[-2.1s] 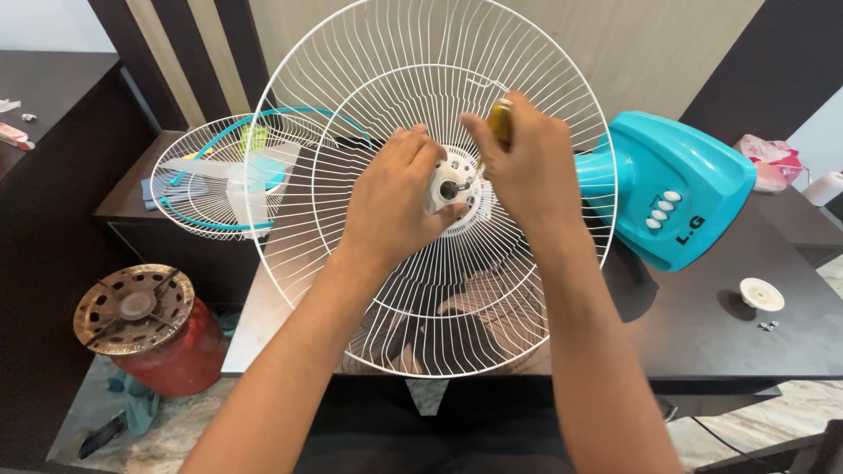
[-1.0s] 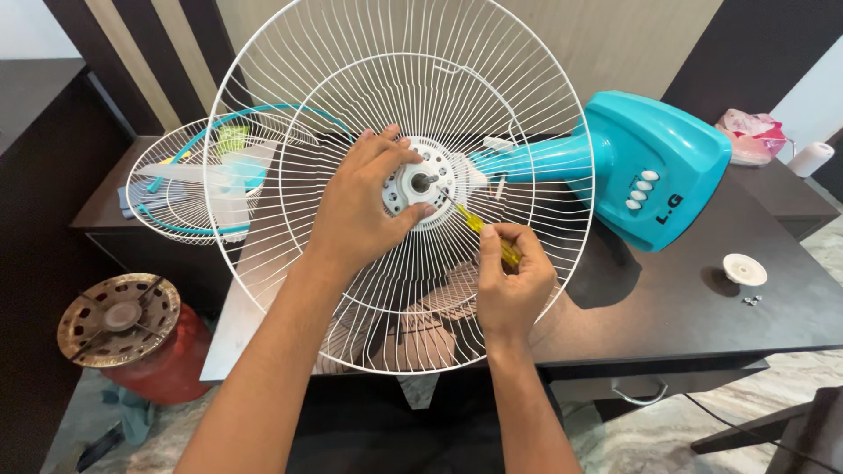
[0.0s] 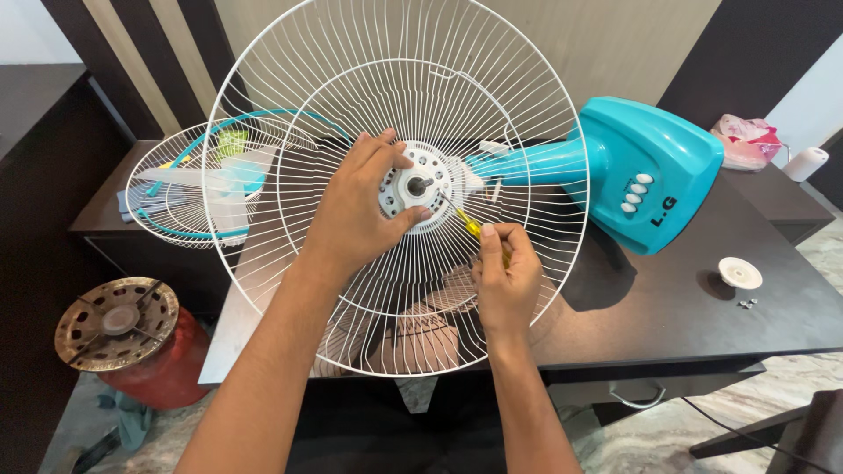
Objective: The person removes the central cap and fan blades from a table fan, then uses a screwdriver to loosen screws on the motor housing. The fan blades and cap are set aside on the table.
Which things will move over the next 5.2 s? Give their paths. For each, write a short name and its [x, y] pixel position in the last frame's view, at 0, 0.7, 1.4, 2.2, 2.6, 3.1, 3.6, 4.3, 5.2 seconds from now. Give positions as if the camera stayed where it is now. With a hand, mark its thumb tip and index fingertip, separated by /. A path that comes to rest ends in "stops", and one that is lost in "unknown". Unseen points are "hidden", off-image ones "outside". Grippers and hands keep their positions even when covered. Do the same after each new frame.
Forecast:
yellow-handled screwdriver: [473, 228] [463, 221] [459, 221] [473, 217] [502, 218] [472, 187] [474, 187] stops
left hand: [429, 219]/[406, 171] [428, 225]/[399, 182] [423, 211]/[412, 163] [422, 216]/[436, 176] [428, 210]/[430, 170] [426, 207]/[420, 162] [423, 208]/[420, 169] [407, 202]/[420, 172] [406, 208]/[426, 174]
right hand: [487, 228]/[477, 239] [465, 225]/[468, 233] [464, 224]/[462, 234] [480, 222]/[467, 235] [486, 217]/[481, 237] [456, 190]/[453, 173] [457, 194]/[445, 177] [460, 192]/[443, 185] [463, 198]/[447, 185]

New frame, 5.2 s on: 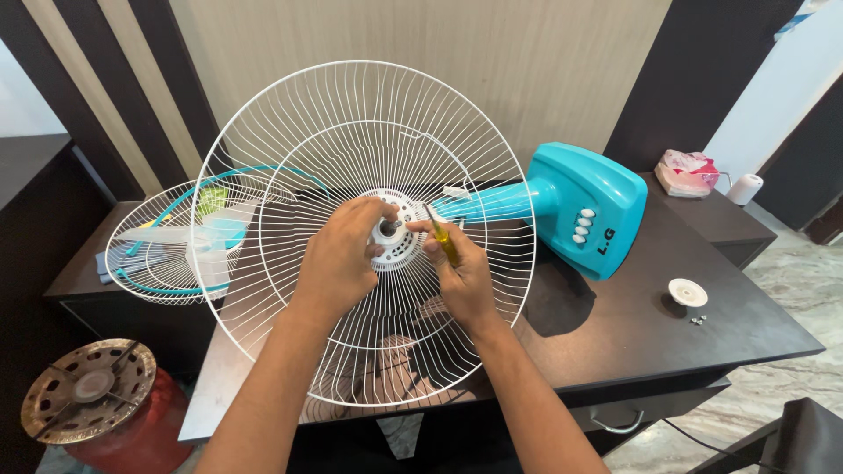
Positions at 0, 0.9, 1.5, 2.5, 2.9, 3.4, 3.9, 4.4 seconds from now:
yellow-handled screwdriver: [440, 232] [445, 236] [444, 242] [442, 246] [441, 248] [434, 250] [434, 247] [440, 243]
left hand: [376, 253]/[392, 222] [388, 253]/[389, 214] [376, 254]/[378, 221] [378, 251]/[388, 207] [381, 252]/[380, 214] [390, 255]/[367, 231] [393, 256]/[384, 211] [397, 257]/[381, 205]
right hand: [425, 241]/[412, 230] [427, 241]/[414, 235] [426, 245]/[414, 238] [424, 248]/[415, 242] [423, 251]/[415, 246] [417, 254]/[409, 232] [417, 252]/[410, 238] [424, 251]/[414, 250]

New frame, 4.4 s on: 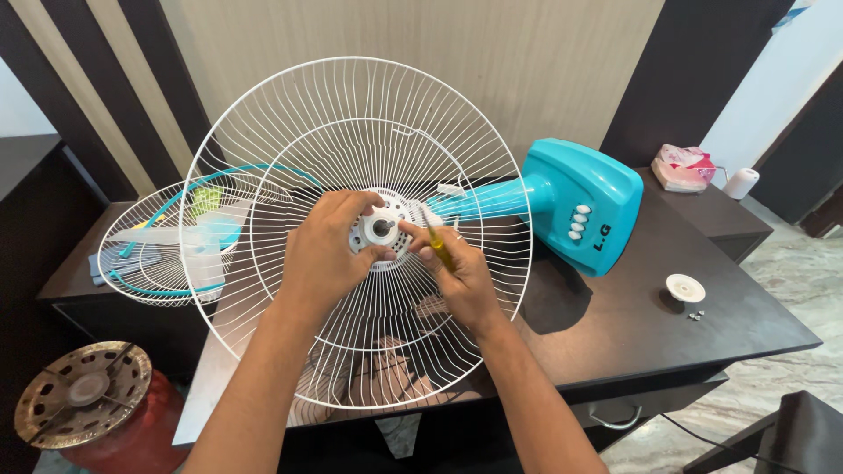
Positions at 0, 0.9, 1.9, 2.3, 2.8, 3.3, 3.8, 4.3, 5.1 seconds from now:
left hand: [393, 256]/[377, 203] [387, 251]/[359, 223] [410, 256]/[369, 214] [398, 250]/[374, 225] [393, 254]/[393, 216] [389, 254]/[385, 216] [382, 258]/[372, 161] [389, 253]/[370, 162] [380, 254]/[370, 210]
right hand: [420, 250]/[410, 248] [422, 247]/[418, 219] [419, 243]/[411, 217] [419, 244]/[410, 222] [422, 241]/[412, 220] [418, 243]/[409, 214] [417, 244]/[413, 207] [412, 256]/[403, 214] [418, 240]/[405, 218]

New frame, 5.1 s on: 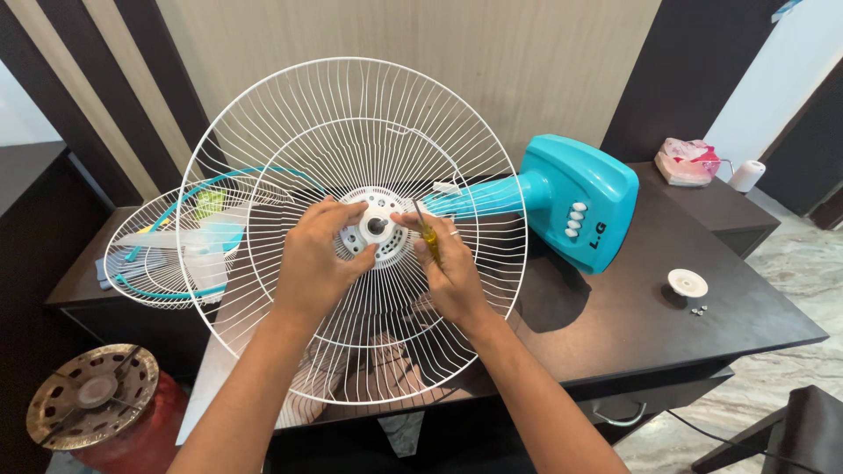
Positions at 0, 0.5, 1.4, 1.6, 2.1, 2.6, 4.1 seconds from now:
left hand: [376, 252]/[365, 208] [379, 259]/[369, 208] [349, 238]/[375, 211] [344, 237]/[377, 212] [396, 242]/[371, 207] [392, 238]/[380, 218] [401, 224]/[370, 213]
right hand: [413, 237]/[400, 216] [420, 239]/[406, 226] [415, 243]/[405, 245] [412, 246]/[403, 247] [422, 234]/[413, 237] stops

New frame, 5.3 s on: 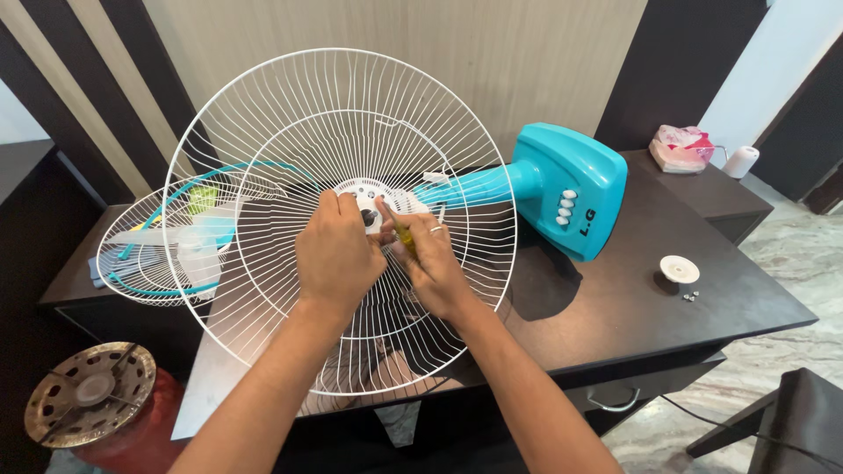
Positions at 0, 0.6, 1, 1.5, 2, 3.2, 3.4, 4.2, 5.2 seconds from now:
yellow-handled screwdriver: [404, 234] [422, 224] [420, 223] [419, 224] [420, 224] [424, 224] [414, 237] [415, 231] [446, 247]
left hand: [382, 234]/[351, 218] [371, 237]/[349, 203] [375, 242]/[352, 197] [374, 238]/[336, 207] [384, 235]/[343, 212] [356, 246]/[330, 203] [359, 244]/[332, 204] [366, 242]/[341, 203] [389, 285]/[420, 228]
right hand: [394, 243]/[386, 222] [407, 226]/[398, 224] [408, 228]/[399, 226] [405, 230]/[400, 226] [406, 227]/[397, 225] [407, 229]/[397, 227] [398, 240]/[391, 230] [400, 233]/[392, 215] [420, 233]/[428, 203]

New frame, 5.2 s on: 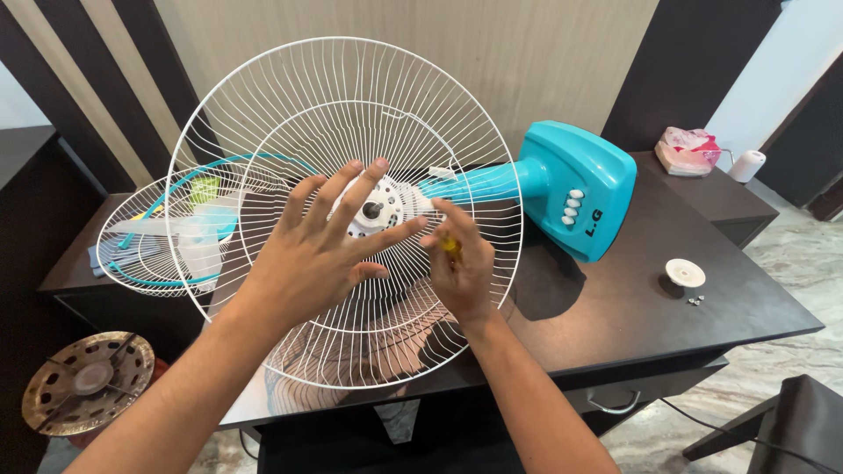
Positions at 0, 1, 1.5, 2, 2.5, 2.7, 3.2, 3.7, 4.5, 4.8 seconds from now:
yellow-handled screwdriver: [449, 245] [431, 242] [430, 243] [432, 244] [433, 245] [434, 246] [437, 243] [436, 243] [417, 257] [424, 253]
left hand: [391, 282]/[424, 226] [384, 238]/[377, 183] [383, 234]/[364, 194] [384, 236]/[369, 197] [388, 233]/[373, 195] [391, 231]/[370, 195] [394, 216]/[364, 200] [383, 238]/[360, 202] [396, 235]/[352, 222] [392, 234]/[348, 217]
right hand: [423, 230]/[433, 200] [408, 228]/[396, 215] [406, 227]/[393, 217] [409, 226]/[396, 217] [409, 227]/[397, 221] [409, 228]/[396, 220] [417, 224]/[406, 218] [410, 225]/[397, 213] [392, 241]/[399, 199] [397, 238]/[407, 200]

